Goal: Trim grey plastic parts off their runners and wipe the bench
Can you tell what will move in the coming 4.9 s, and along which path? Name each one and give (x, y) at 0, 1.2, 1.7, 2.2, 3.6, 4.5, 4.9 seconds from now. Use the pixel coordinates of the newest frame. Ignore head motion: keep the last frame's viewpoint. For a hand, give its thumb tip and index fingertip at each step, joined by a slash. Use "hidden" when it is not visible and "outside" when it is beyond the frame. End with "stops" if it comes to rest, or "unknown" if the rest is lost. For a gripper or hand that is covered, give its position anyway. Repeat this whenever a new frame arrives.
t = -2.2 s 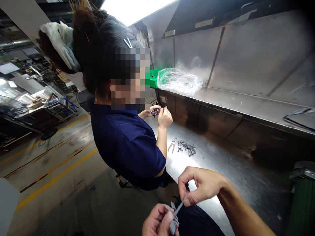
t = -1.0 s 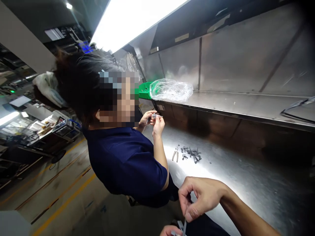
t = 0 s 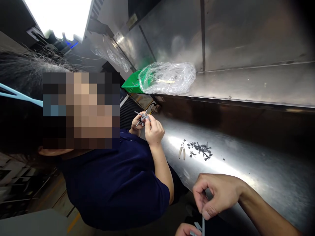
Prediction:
grey plastic runner with parts: (201, 227) outside outside outside outside outside outside
left hand: (147, 116)/(150, 113) (151, 128)/(155, 124) unknown
right hand: (210, 230)/(200, 215) outside outside outside outside outside outside

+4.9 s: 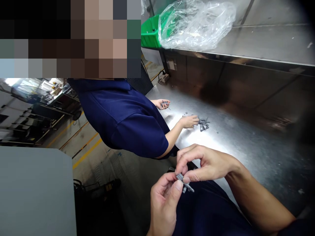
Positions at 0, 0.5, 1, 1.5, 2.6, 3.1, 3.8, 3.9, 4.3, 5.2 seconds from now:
grey plastic runner with parts: (184, 183) (186, 187) (186, 189) (187, 192) (185, 187) (184, 185) (183, 178) (183, 178) (183, 172) (184, 170)
left hand: (179, 181)/(183, 179) (181, 183)/(186, 187) (180, 183)/(185, 185) (183, 187)/(187, 191) (181, 183)/(184, 186) (181, 180)/(186, 181) (179, 173)/(183, 176) (178, 172)/(183, 177) (178, 172)/(181, 166) (182, 180)/(178, 165)
right hand: (189, 192)/(177, 178) (196, 196)/(179, 180) (195, 200)/(180, 181) (196, 204)/(184, 185) (192, 200)/(180, 181) (192, 197)/(180, 180) (190, 189)/(180, 173) (189, 187)/(180, 172) (187, 174)/(181, 161) (190, 169)/(184, 158)

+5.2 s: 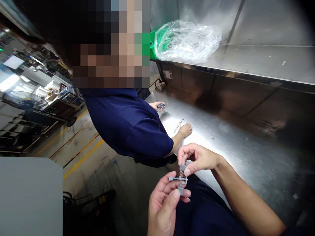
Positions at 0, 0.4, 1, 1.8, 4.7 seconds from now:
grey plastic runner with parts: (181, 179) (181, 179) (181, 180) (184, 165) (204, 135)
left hand: (179, 189)/(175, 173) (178, 190)/(175, 174) (179, 189)/(177, 175) (179, 190)/(178, 176) (174, 131)/(169, 122)
right hand: (187, 177)/(180, 166) (188, 180)/(182, 168) (190, 184)/(181, 169) (193, 164)/(188, 155) (209, 130)/(205, 131)

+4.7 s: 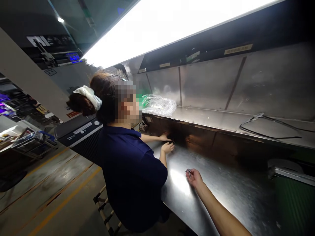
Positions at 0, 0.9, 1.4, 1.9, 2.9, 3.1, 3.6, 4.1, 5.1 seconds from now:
left hand: (154, 170)/(151, 163) (112, 103)/(113, 95) (141, 177)/(139, 168) unknown
right hand: (191, 166)/(189, 167) (181, 142)/(181, 143) (188, 156)/(186, 158) (178, 152)/(160, 149) (150, 169)/(138, 171) (147, 171)/(138, 173) (141, 177)/(135, 180) (137, 181)/(131, 184) (141, 179)/(136, 180)

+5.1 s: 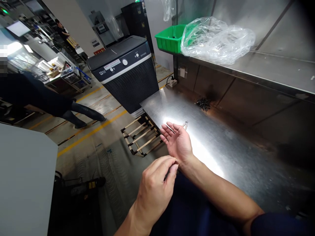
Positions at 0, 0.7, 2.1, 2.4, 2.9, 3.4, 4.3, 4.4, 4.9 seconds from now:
left hand: (174, 166)/(180, 161) (173, 166)/(179, 169) (177, 175)/(183, 173) (179, 175)/(180, 170) (176, 174)/(178, 177) (174, 175)/(176, 179) (170, 177)/(177, 175) (170, 176)/(176, 177) (170, 172)/(174, 175)
right hand: (173, 125)/(168, 123) (173, 124)/(169, 122) (179, 124)/(168, 125) (178, 125)/(168, 125) (171, 128)/(162, 129) (167, 131)/(157, 133) (171, 130)/(165, 131) (170, 131)/(165, 131) (167, 132)/(163, 131)

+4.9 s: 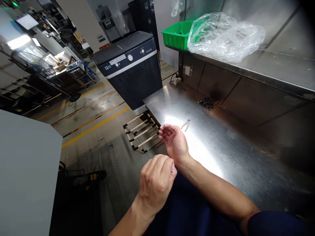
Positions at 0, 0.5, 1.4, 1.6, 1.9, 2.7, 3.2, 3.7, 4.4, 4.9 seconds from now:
left hand: (170, 163)/(174, 166) (169, 164)/(173, 162) (161, 167)/(165, 166) (162, 170)/(165, 168) (167, 169)/(167, 169) (183, 172)/(190, 165) (184, 173)/(186, 168) (189, 173)/(187, 155) (170, 159)/(168, 150) (154, 124)/(155, 121)
right hand: (169, 126)/(165, 125) (167, 127)/(162, 127) (168, 128)/(158, 129) (170, 128)/(159, 129) (171, 130)/(160, 130) (173, 132)/(162, 132) (174, 133)/(164, 132) (172, 135)/(161, 135) (164, 133)/(154, 133) (158, 114)/(149, 111)

